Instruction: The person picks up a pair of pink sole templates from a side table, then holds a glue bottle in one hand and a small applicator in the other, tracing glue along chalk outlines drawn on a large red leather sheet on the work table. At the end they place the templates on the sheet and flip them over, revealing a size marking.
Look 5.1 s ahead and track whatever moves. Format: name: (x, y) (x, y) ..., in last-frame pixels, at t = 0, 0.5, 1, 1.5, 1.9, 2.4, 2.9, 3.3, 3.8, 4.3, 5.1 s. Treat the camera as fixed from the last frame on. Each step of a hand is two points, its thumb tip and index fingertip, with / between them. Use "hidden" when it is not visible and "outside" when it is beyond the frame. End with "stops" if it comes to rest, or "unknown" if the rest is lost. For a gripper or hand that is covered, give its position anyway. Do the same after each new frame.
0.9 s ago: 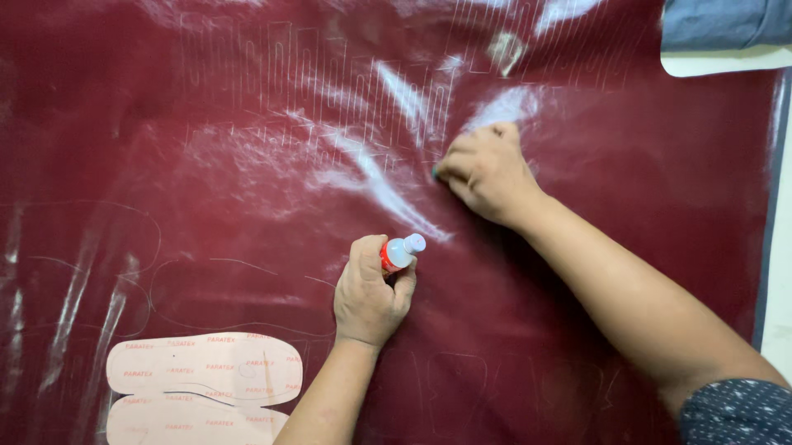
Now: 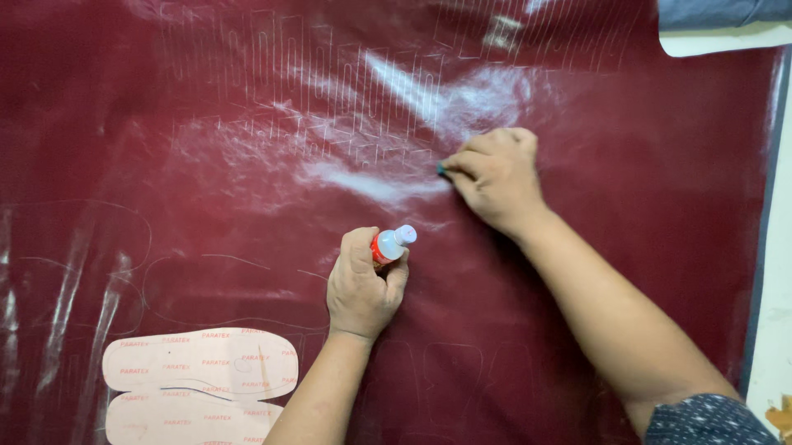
small glue bottle with red label: (389, 246) (390, 246) (395, 249) (403, 265) (416, 307) outside outside outside outside outside outside
small green applicator rag: (442, 169) (426, 131) (459, 75) (705, 172) outside outside outside outside (313, 382) stops
pair of pink sole templates: (198, 391) (198, 391) (198, 391) (198, 391) (198, 391) (198, 391) (198, 391) (198, 391) (198, 391) (218, 372) (333, 272)
left hand: (405, 253)/(375, 229) (404, 253)/(375, 228) (403, 252)/(373, 228) (404, 239)/(375, 217) (404, 232)/(382, 207) (431, 430)/(410, 409) outside outside (103, 352)/(63, 332) (138, 376)/(103, 359) (203, 350)/(196, 345)
right hand: (452, 174)/(450, 171) (444, 130)/(439, 132) (451, 77)/(450, 79) (686, 156)/(688, 160) (626, 413)/(629, 400) (605, 403)/(617, 394) (605, 396)/(615, 388) (621, 381)/(632, 373) (388, 326)/(412, 293) (310, 402)/(328, 350) (412, 343)/(413, 319)

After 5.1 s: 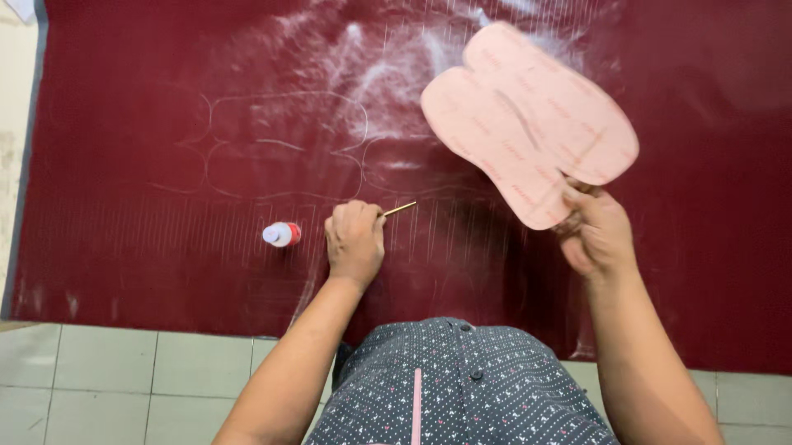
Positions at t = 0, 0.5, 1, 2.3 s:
pair of pink sole templates: (528, 124) (460, 86) (460, 86) (377, 73)
thin brown strip: (396, 210) (402, 223) (411, 222) (557, 158)
left hand: (383, 221)/(379, 216) (393, 236)/(392, 230) (405, 159)/(402, 127) (401, 171)/(396, 154)
right hand: (568, 188)/(566, 174) (451, 196)/(451, 171) (424, 226)/(431, 222) (549, 186)/(526, 187)

